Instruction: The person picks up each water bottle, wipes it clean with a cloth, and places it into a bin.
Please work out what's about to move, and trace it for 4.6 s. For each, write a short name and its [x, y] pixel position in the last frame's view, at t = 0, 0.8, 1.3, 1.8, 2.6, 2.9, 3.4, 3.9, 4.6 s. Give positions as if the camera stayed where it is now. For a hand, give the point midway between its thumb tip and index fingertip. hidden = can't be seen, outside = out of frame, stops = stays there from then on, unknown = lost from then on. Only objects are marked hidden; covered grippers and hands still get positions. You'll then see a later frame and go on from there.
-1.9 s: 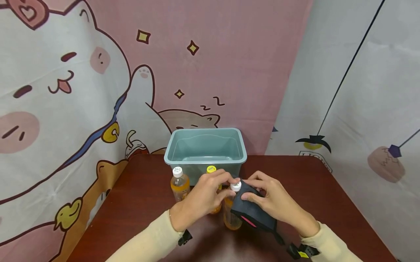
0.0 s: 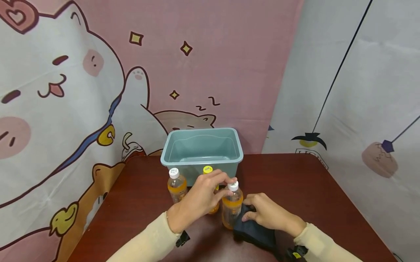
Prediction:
dark gray cloth with pink patch: [255, 230] [253, 210] [251, 212] [254, 216] [257, 231] [257, 230] [254, 220] [251, 209] [251, 208]
right hand: [243, 216] [245, 192] [244, 195] [247, 202] [243, 219] [243, 217] [246, 203] [244, 191] [247, 192]

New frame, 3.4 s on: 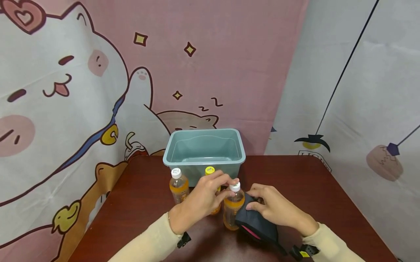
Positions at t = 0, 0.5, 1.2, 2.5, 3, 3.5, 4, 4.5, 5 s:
dark gray cloth with pink patch: [256, 222] [253, 210] [253, 210] [254, 216] [254, 226] [257, 234] [256, 230] [254, 218] [252, 211]
right hand: [248, 205] [246, 192] [249, 193] [248, 200] [246, 213] [245, 223] [246, 214] [248, 201] [244, 192]

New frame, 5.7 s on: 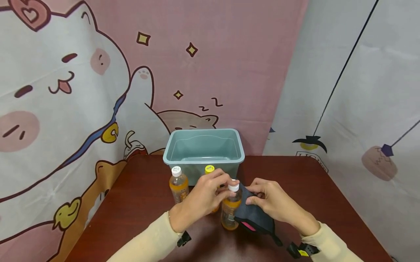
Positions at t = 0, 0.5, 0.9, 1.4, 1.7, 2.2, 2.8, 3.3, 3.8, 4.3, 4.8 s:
dark gray cloth with pink patch: [254, 215] [253, 227] [255, 233] [253, 223] [254, 213] [252, 209] [253, 215] [253, 225] [255, 230] [254, 232] [251, 226]
right hand: [248, 198] [245, 216] [247, 223] [246, 206] [247, 194] [246, 191] [249, 199] [247, 214] [245, 219] [243, 220] [243, 210]

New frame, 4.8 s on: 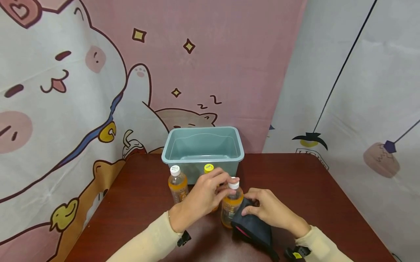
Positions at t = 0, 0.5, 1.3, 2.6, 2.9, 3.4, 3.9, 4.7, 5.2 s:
white-capped bottle of amber drink: [231, 206] [230, 206] [227, 207] [228, 208] [230, 208] [234, 204] [242, 191] [251, 179] [256, 176]
dark gray cloth with pink patch: [251, 226] [252, 216] [252, 208] [255, 206] [260, 205] [265, 206] [272, 207] [273, 214] [271, 218]
left hand: [240, 190] [239, 190] [240, 190] [239, 191] [241, 190] [245, 185] [253, 171] [262, 160] [266, 157]
right hand: [243, 209] [245, 200] [244, 192] [250, 192] [257, 191] [263, 193] [272, 194] [269, 201] [265, 205]

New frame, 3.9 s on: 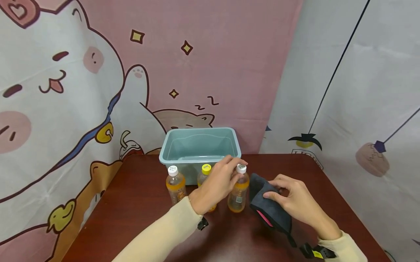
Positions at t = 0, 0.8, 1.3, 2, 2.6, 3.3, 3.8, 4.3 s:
white-capped bottle of amber drink: [239, 190] [248, 178] [252, 175] [248, 171] stops
yellow-capped bottle with colorful label: [205, 181] [205, 181] [205, 181] [205, 181] [205, 181] [208, 187] [214, 198] [211, 209]
dark gray cloth with pink patch: [268, 206] [269, 213] [268, 216] [265, 217] [261, 215] [252, 213] [245, 207] [235, 205]
left hand: [250, 171] [259, 160] [263, 157] [250, 160] [222, 166] [218, 177] [224, 185] [226, 187]
right hand: [268, 193] [265, 200] [262, 204] [259, 204] [256, 203] [249, 199] [243, 194] [233, 187]

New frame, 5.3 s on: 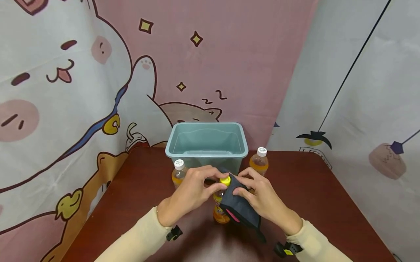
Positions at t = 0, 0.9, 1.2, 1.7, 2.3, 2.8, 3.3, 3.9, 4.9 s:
dark gray cloth with pink patch: [240, 205] [243, 211] [244, 217] [246, 227] [244, 223] [244, 211] [237, 203] [239, 210] [244, 228]
right hand: [237, 187] [240, 193] [239, 198] [236, 216] [236, 207] [240, 192] [236, 184] [239, 191] [236, 213]

